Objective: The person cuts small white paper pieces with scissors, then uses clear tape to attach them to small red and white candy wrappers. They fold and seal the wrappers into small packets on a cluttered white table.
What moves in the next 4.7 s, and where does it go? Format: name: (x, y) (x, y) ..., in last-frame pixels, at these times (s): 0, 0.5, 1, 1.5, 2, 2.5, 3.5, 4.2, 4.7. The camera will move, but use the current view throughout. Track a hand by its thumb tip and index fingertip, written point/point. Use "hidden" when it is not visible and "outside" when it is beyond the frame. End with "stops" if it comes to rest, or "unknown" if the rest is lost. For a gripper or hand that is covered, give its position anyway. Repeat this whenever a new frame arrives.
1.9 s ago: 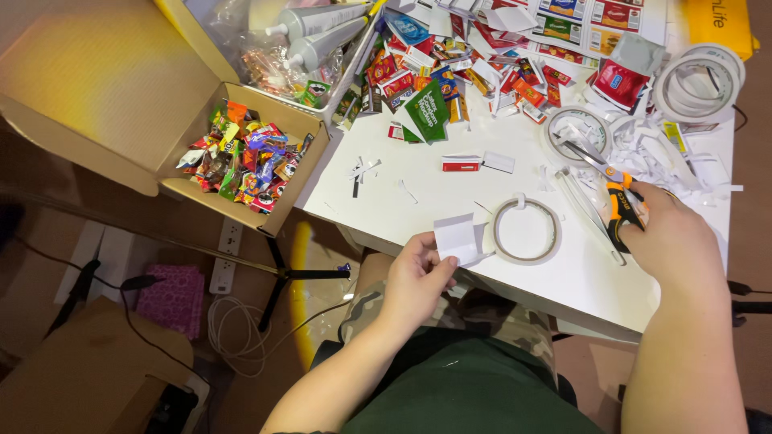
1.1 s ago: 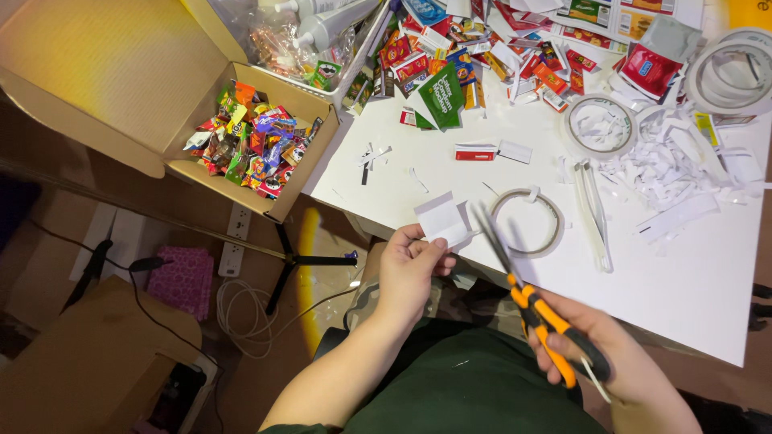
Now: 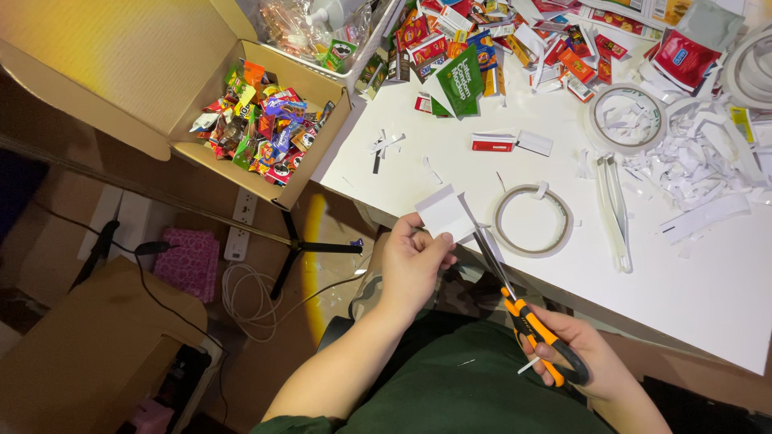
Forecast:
orange and black scissors: (516, 305) (515, 303) (515, 302) (515, 302) (521, 309) (536, 314) (603, 293) (533, 309) (533, 307)
red Doritos paper wrapper with white back: (446, 216) (449, 219) (449, 218) (451, 219) (451, 221) (506, 242) (532, 237) (497, 282) (503, 284)
left hand: (447, 235)/(435, 224) (450, 238)/(439, 224) (451, 239)/(439, 225) (450, 238)/(441, 225) (451, 239)/(445, 227) (493, 258)/(503, 237) (494, 227)/(507, 215) (476, 278)/(490, 271) (481, 279)/(498, 273)
right hand: (534, 347)/(517, 307) (533, 343)/(515, 307) (534, 343)/(516, 305) (528, 343)/(517, 302) (574, 369)/(512, 338) (584, 358)/(525, 329) (601, 356)/(565, 295) (554, 377)/(506, 305) (533, 364)/(514, 294)

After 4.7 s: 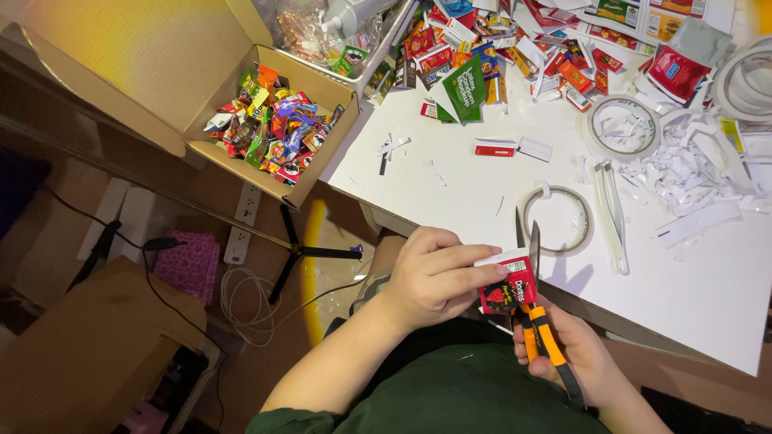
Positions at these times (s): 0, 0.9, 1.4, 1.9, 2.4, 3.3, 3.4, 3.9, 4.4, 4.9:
orange and black scissors: (533, 309) (547, 288) (550, 289) (545, 282) (549, 275) (549, 272) (551, 274) (599, 278) (614, 293) (562, 299)
red Doritos paper wrapper with white back: (507, 281) (487, 254) (486, 231) (486, 217) (495, 216) (495, 216) (495, 216) (495, 216) (506, 216) (507, 211)
left hand: (485, 277)/(501, 271) (475, 256)/(479, 240) (473, 238)/(458, 205) (468, 215)/(465, 199) (481, 227)/(469, 221) (459, 229)/(462, 235) (453, 227)/(457, 237) (467, 227)/(478, 219) (474, 214)/(510, 175) (486, 210)/(482, 189)
right hand: (533, 363)/(514, 296) (552, 353)/(528, 284) (578, 362)/(515, 283) (520, 332)/(577, 268) (528, 318)/(585, 263) (531, 309)/(589, 263) (531, 308)/(591, 264) (566, 330)/(592, 274) (570, 351)/(569, 288) (531, 347)/(531, 294)

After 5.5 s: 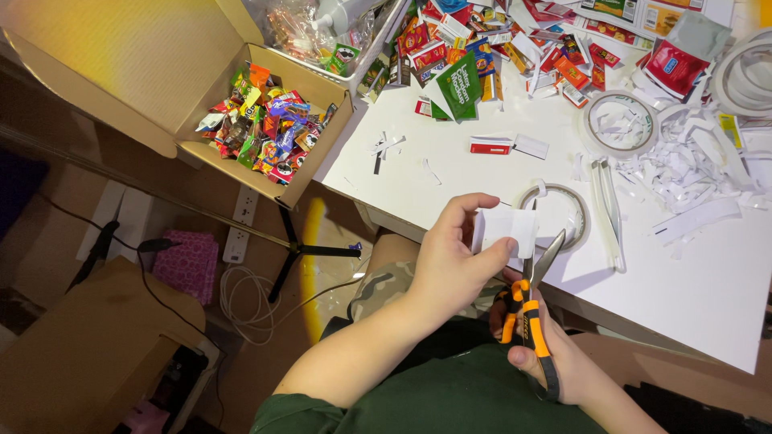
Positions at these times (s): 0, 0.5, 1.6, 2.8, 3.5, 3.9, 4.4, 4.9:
orange and black scissors: (527, 293) (525, 293) (528, 295) (528, 289) (529, 288) (528, 298) (522, 329) (510, 340)
red Doritos paper wrapper with white back: (505, 233) (509, 240) (510, 242) (508, 243) (513, 244) (489, 215) (476, 215) (476, 215)
left hand: (508, 243)/(495, 204) (513, 250)/(502, 214) (514, 252)/(503, 221) (511, 254)/(504, 221) (517, 256)/(506, 219) (479, 225)/(482, 193) (515, 257)/(537, 262) (508, 292)/(525, 280)
right hand: (513, 349)/(505, 272) (508, 345)/(514, 270) (502, 335)/(516, 278) (497, 327)/(511, 297) (498, 323)/(514, 301) (521, 357)/(496, 299) (570, 396)/(477, 329) (569, 402)/(470, 350)

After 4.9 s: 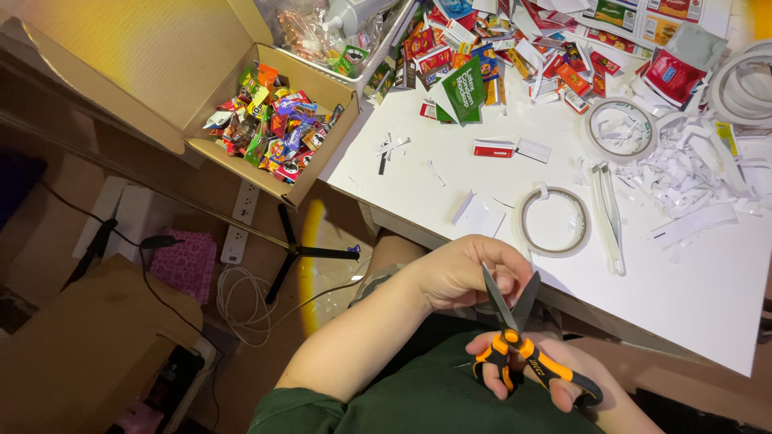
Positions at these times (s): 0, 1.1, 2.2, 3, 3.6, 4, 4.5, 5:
orange and black scissors: (513, 339) (530, 307) (545, 291) (610, 278) (619, 215) (622, 200) stops
red Doritos paper wrapper with white back: (480, 216) (480, 216) (480, 216) (487, 232) (514, 247) (499, 222) (509, 239) (506, 232)
left hand: (512, 292)/(528, 280) (412, 228)/(410, 239) (408, 213)/(389, 240) (463, 231)/(471, 223) (494, 258)/(492, 230) (496, 255)/(503, 254) (486, 256)/(494, 227) (473, 256)/(483, 232)
right hand: (572, 400)/(472, 349) (573, 374)/(482, 328) (586, 326)/(506, 323) (579, 330)/(588, 270) (622, 267)/(651, 225) (632, 249)/(649, 219) (524, 264)/(529, 237) (500, 260)/(496, 239)

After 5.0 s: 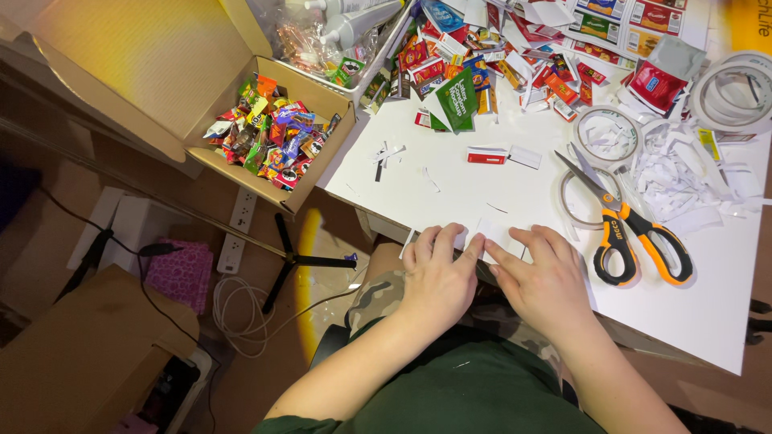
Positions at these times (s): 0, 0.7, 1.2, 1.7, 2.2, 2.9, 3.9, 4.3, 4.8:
small black and white paper strip: (379, 171) (379, 171) (379, 171) (379, 171) (384, 174) (401, 191) (509, 270) (514, 282) (531, 292)
left hand: (469, 264)/(478, 240) (476, 268)/(480, 239) (479, 263)/(479, 240) (479, 249)/(482, 232) (396, 205)/(385, 188) (387, 196)/(382, 199) (496, 282)/(505, 271) (497, 281)/(504, 269) (513, 298)/(520, 284)
right hand: (495, 267)/(491, 247) (525, 267)/(524, 252) (509, 273)/(509, 267) (514, 288)/(522, 292) (517, 288)/(516, 283) (522, 290)/(520, 285) (501, 285)/(520, 256) (512, 299)/(509, 276) (529, 297)/(515, 293)

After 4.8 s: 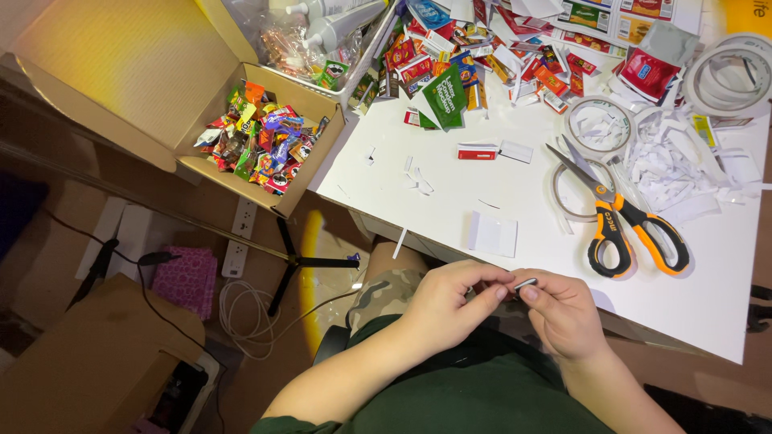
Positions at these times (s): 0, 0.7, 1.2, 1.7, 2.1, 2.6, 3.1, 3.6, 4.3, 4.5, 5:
orange and black scissors: (607, 197) (607, 197) (606, 198) (602, 223) (520, 294) (521, 292) (517, 293) (516, 295) (605, 218) (605, 207) (609, 206)
small black and white paper strip: (523, 285) (518, 288) (504, 259) (469, 231) (451, 213) (458, 216) (462, 212) (461, 212) (468, 206) (472, 209) (516, 268)
left hand: (504, 291)/(512, 277) (513, 297)/(513, 289) (493, 268)/(499, 257) (462, 242)/(470, 225) (440, 220)/(447, 205) (446, 225)/(449, 213) (460, 221)/(454, 221) (461, 222)/(453, 224) (463, 208)/(462, 208) (465, 212)/(467, 211) (510, 272)/(516, 266)
right hand: (523, 289)/(509, 286) (529, 290)/(516, 297) (610, 252)/(630, 212) (599, 279)/(617, 223) (567, 337)/(523, 320) (566, 335)/(519, 313) (559, 339)/(520, 308) (548, 344)/(528, 304) (618, 268)/(621, 235) (618, 256)/(620, 226) (517, 277)/(511, 270)

